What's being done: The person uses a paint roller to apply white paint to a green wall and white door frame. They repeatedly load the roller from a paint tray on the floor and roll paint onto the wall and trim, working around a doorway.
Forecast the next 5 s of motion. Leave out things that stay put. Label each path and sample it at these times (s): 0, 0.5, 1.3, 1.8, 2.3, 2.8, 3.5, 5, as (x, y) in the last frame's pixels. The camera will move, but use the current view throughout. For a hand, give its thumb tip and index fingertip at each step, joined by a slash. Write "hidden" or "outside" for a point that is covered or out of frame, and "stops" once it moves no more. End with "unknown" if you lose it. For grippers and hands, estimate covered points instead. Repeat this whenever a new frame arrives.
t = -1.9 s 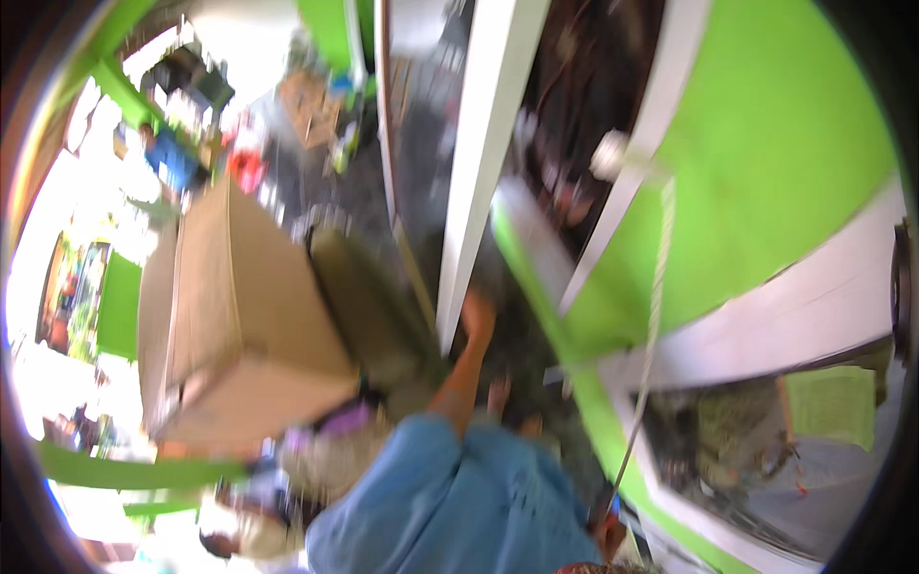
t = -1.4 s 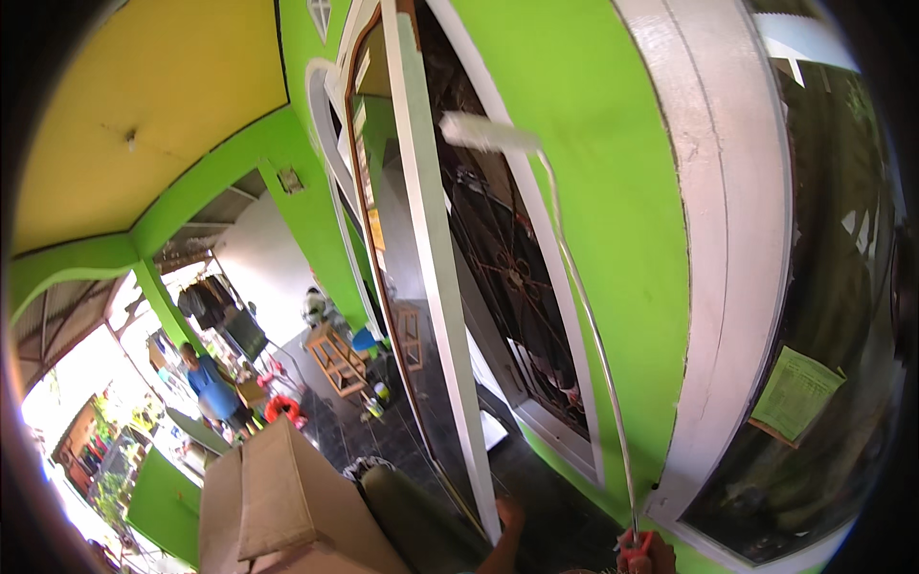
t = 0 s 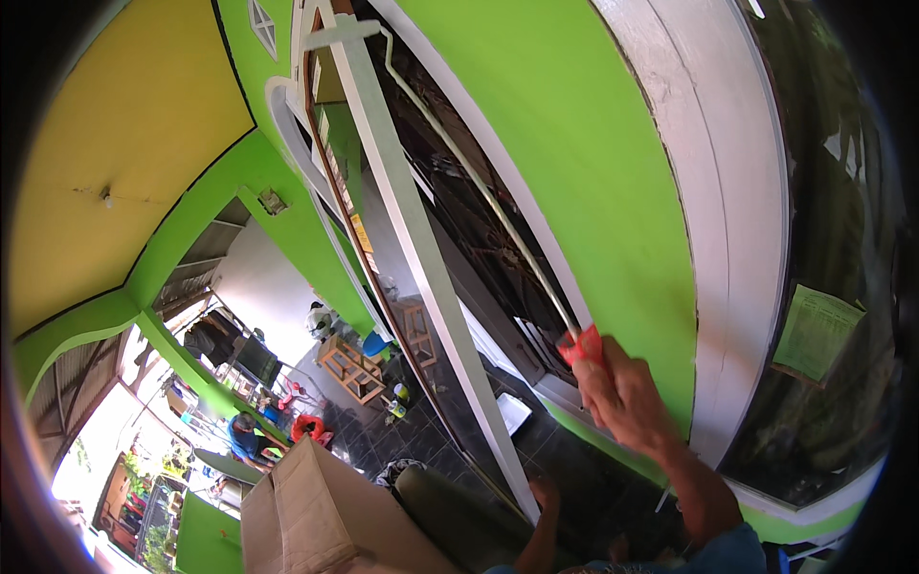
long paint roller with red handle: (478, 179) (458, 155) (448, 135) (442, 163) (440, 179) (418, 200) (469, 248) (521, 341)
right hand: (576, 362)/(578, 358) (555, 325)/(557, 325) (500, 248)/(515, 254) (508, 317)/(529, 330) (492, 340)/(501, 333) (460, 335)/(469, 354) (541, 447)/(543, 427) (589, 490)/(600, 471)

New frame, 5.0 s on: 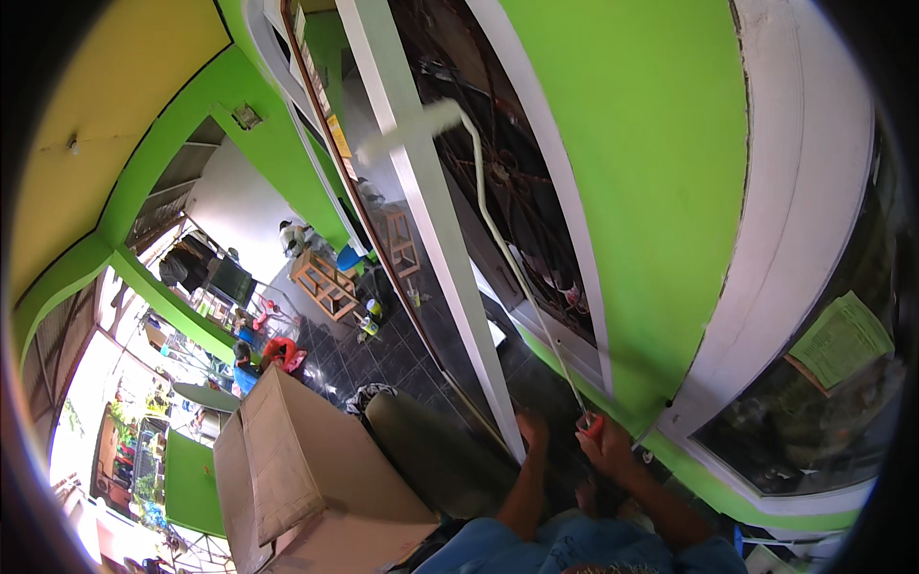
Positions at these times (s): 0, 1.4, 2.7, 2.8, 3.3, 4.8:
long paint roller with red handle: (514, 267) (529, 438) (544, 435) (545, 437) (544, 439) (417, 327)
white-framed dark glass window sash: (395, 194) (478, 228) (513, 251) (514, 252) (513, 248) (521, 269)
left hand: (526, 415)/(508, 402) (574, 379)/(559, 370) (602, 361)/(598, 360) (603, 361)/(601, 362) (608, 377)/(592, 352) (472, 419)/(477, 428)
right hand: (574, 441)/(587, 420) (657, 528)/(668, 511) (655, 523)/(668, 504) (655, 524)/(668, 505) (656, 515)/(665, 497) (511, 363)/(517, 351)

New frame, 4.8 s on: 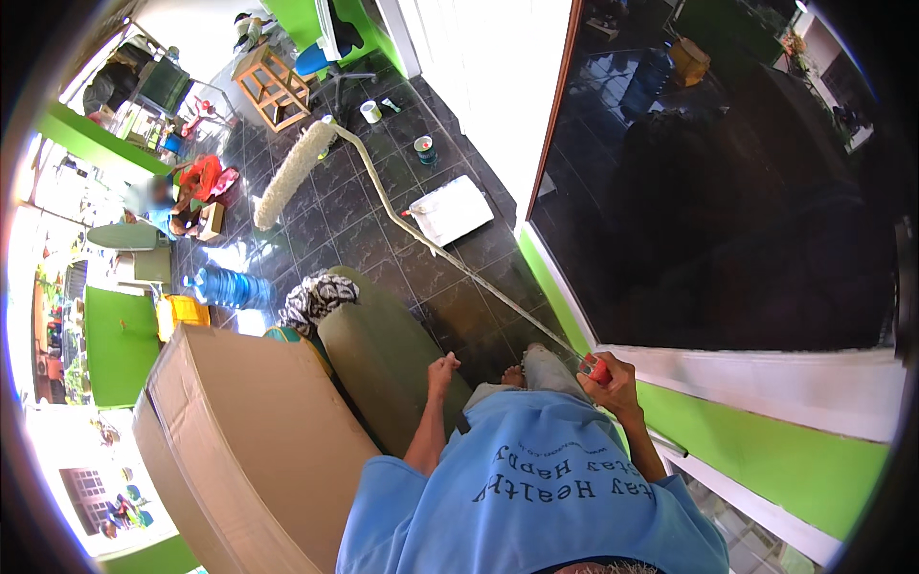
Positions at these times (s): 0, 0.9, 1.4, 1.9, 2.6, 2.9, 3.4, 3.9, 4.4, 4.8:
long paint roller with red handle: (431, 245) (421, 123) (392, 42) (399, 49) (417, 234) (430, 296) (421, 367) (411, 381) (402, 384) (389, 391)
white-framed dark glass window sash: (704, 172) (704, 172) (704, 172) (704, 172) (704, 172) (704, 172) (704, 172) (612, 273) (598, 274) (595, 274)
left hand: (454, 353)/(456, 362) (455, 175)/(460, 176) (461, 132)/(473, 138) (435, 171)/(443, 173) (438, 168)/(442, 174) (480, 182)/(480, 199) (521, 217)/(531, 236) (526, 222)/(537, 235) (516, 232)/(521, 243) (539, 217)/(542, 229)
right hand: (580, 377)/(589, 359) (504, 243)/(521, 234) (397, 158)/(419, 154) (365, 165)/(382, 168) (303, 194)/(302, 204) (328, 217)/(321, 218) (404, 241)/(400, 244) (414, 258)/(413, 260) stops

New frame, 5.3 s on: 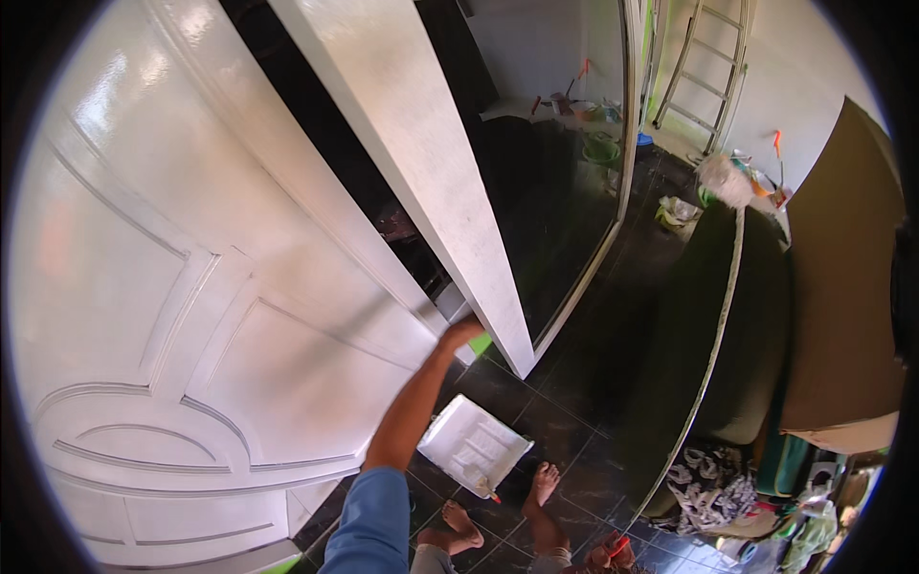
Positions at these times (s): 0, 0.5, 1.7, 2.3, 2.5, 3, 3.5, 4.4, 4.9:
long paint roller with red handle: (721, 330) (761, 311) hidden hidden hidden hidden hidden hidden hidden
white-framed dark glass window sash: (524, 143) (502, 154) outside outside outside outside outside outside outside
left hand: (484, 317)/(485, 303) (448, 307)/(437, 285) (569, 280)/(581, 277) (572, 296)/(578, 278) (580, 289)/(580, 265) (585, 279)/(581, 255) (582, 242)/(580, 223) (553, 284)/(557, 281) (588, 241)/(597, 242)
right hand: (543, 469)/(546, 468) (630, 550)/(627, 543) outside unknown

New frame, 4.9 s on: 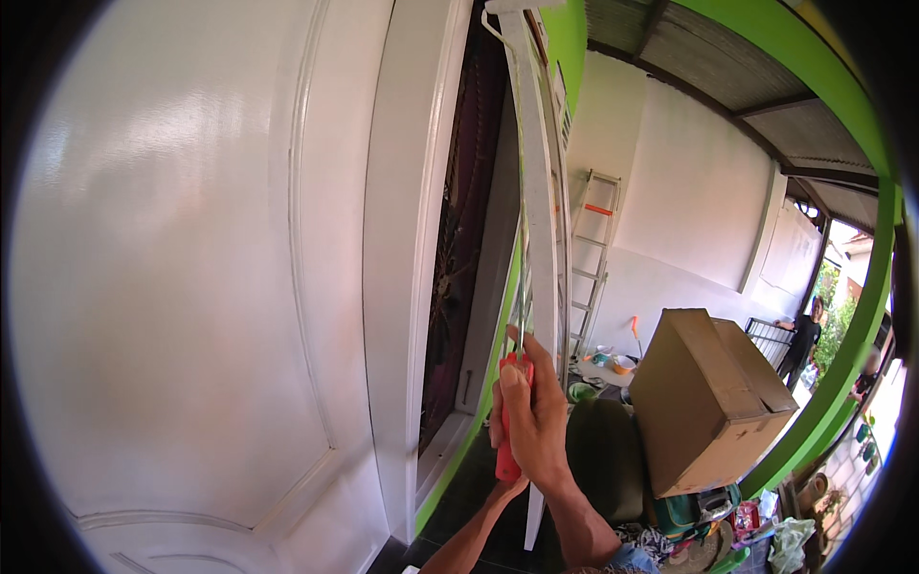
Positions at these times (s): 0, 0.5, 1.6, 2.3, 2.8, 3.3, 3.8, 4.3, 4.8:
long paint roller with red handle: (523, 215) (516, 174) (583, 164) (701, 159) (627, 131) (605, 122) (579, 82) (574, 96) (572, 88)
left hand: (529, 441)/(531, 441) (532, 464)/(531, 464) (535, 464)/(530, 467) (529, 461)/(527, 464) (533, 461)/(528, 464) (538, 464)/(538, 464) (533, 461)/(531, 463) (541, 465)/(538, 467) (542, 465)/(537, 467)
right hand: (506, 372)/(515, 335) (505, 292)/(512, 263) (600, 275)/(587, 251) (689, 303)/(674, 279) (642, 268)/(646, 225) (618, 247)/(622, 204) (590, 194)/(595, 155) (581, 224)/(590, 181) (582, 204)/(587, 165)

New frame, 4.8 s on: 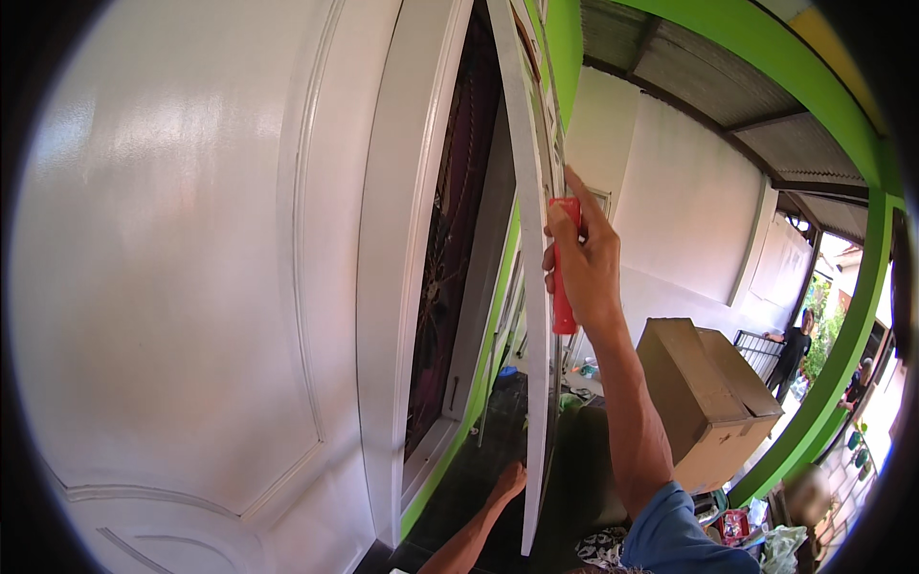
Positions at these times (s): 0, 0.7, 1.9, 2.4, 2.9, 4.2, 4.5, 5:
long paint roller with red handle: (554, 108) (558, 84) (554, 245) (538, 223) (557, 251) (503, 388) (487, 450) (481, 414)
white-framed dark glass window sash: (538, 263) (539, 265) (534, 267) (527, 268) (542, 276) (499, 349) (493, 356) (506, 378)
left hand: (527, 469)/(522, 471) (516, 465)/(515, 467) (512, 465)/(511, 465) (506, 467)/(506, 467) (517, 468)/(516, 469) (469, 474)/(473, 472) (474, 464)/(476, 463) (479, 457)/(482, 456)
right hand: (559, 212)/(567, 178) (558, 150)/(565, 126) (547, 404)/(564, 363) (533, 353)/(548, 310) (542, 399)/(558, 363) (495, 533)/(511, 504) outside/(496, 554) (474, 553)/(486, 531)

